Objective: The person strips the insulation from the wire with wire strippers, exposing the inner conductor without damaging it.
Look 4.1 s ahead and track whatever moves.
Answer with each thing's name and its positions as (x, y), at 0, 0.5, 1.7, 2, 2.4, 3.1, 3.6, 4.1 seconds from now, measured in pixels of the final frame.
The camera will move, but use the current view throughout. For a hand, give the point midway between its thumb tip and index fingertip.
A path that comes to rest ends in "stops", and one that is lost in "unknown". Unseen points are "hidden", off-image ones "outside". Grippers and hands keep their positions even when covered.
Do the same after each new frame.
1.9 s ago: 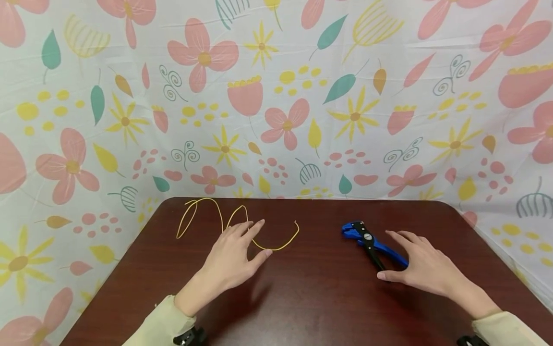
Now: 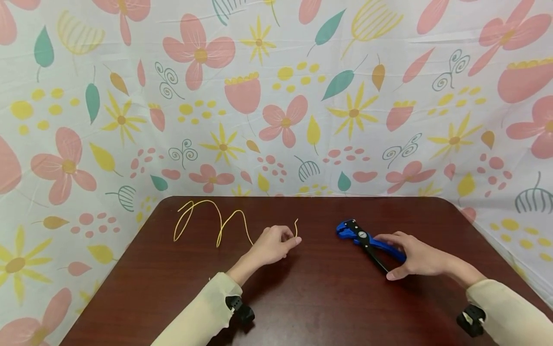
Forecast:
blue and black wire strippers: (369, 241) (366, 243) (365, 242) (361, 244) (360, 246) (356, 241) (360, 232) (362, 226)
right hand: (389, 254) (388, 256) (387, 258) (382, 261) (380, 261) (374, 258) (372, 243) (372, 243)

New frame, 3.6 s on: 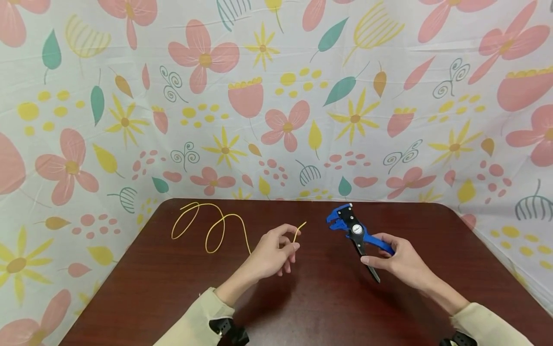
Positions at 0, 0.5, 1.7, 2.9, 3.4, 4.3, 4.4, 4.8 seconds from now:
yellow wire: (224, 229) (223, 228) (226, 230) (226, 232) (228, 233) (234, 228) stops
blue and black wire strippers: (360, 236) (363, 230) (351, 228) (345, 243) (344, 245) (334, 252) stops
left hand: (310, 241) (309, 241) (299, 232) (296, 234) (298, 236) stops
right hand: (372, 248) (373, 247) (353, 243) (341, 251) (341, 255) (332, 263) stops

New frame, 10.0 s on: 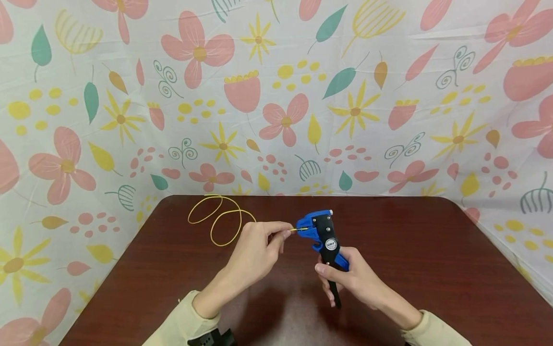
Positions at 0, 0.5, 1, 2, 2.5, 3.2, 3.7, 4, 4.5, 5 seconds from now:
right hand: (327, 268) (328, 267) (330, 264) (332, 261) stops

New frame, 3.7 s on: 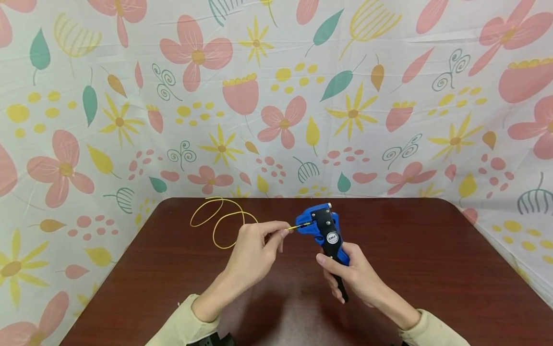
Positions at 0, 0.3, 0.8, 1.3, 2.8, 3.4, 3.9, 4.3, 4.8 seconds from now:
blue and black wire strippers: (333, 243) (333, 243) (332, 243) (332, 242) (333, 242) (332, 243) (354, 232) (350, 237) (350, 240)
left hand: (300, 232) (300, 233) (299, 233) (298, 232) (299, 233) (298, 233) (286, 229) stops
right hand: (331, 261) (331, 261) (331, 260) (330, 259) (334, 261) (330, 259) (348, 248) (347, 252) (350, 254)

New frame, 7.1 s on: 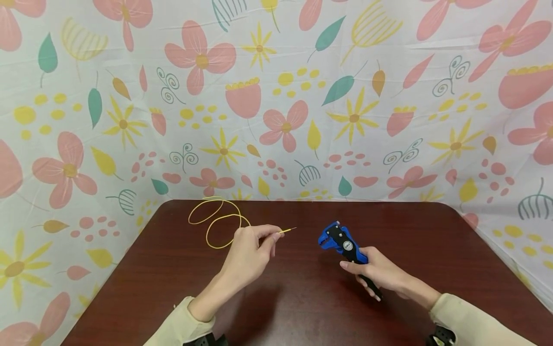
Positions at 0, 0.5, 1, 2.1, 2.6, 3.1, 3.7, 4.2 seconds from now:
right hand: (357, 269) (357, 265) (359, 259) (355, 262) (353, 257) (351, 254) stops

